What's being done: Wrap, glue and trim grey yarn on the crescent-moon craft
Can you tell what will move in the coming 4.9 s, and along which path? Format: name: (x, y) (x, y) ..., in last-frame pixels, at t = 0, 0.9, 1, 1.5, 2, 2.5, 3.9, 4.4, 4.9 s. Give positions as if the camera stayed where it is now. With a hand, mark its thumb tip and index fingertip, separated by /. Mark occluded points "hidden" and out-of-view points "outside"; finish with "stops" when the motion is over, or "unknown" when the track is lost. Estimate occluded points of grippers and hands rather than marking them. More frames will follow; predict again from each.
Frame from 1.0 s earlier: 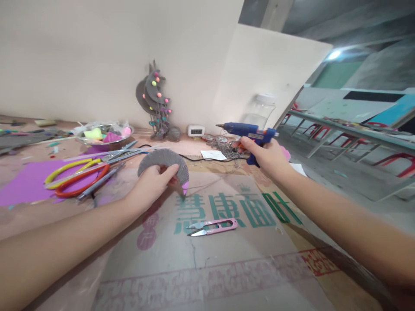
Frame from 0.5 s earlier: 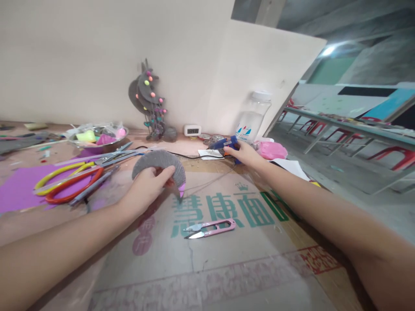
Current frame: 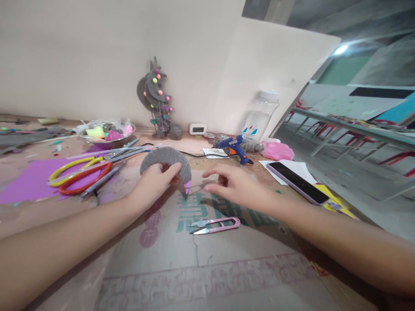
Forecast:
grey yarn-wrapped crescent moon: (168, 156) (170, 157) (170, 157) (173, 159) (187, 153) (188, 151) (172, 153) (174, 155) (174, 156)
left hand: (181, 164)/(179, 180) (183, 165)/(180, 181) (183, 166)/(180, 182) (187, 167)/(184, 181) (194, 176)/(188, 186) (185, 164)/(185, 178) (186, 165)/(181, 176) (186, 168)/(181, 181) (186, 168)/(181, 181)
right hand: (206, 187)/(204, 177) (197, 176)/(198, 181) (197, 176)/(198, 181) (200, 167)/(197, 171) (200, 168)/(204, 176) (201, 167)/(204, 175) (199, 171)/(197, 166) (197, 180)/(197, 185) (199, 174)/(197, 181)

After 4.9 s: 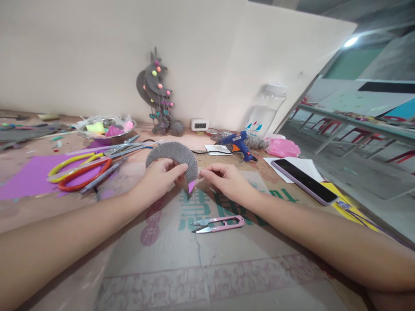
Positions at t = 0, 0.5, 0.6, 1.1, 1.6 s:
right hand: (202, 171)/(199, 178) (198, 175)/(199, 180) (199, 175)/(200, 179) (207, 168)/(206, 168) (208, 169)/(207, 166)

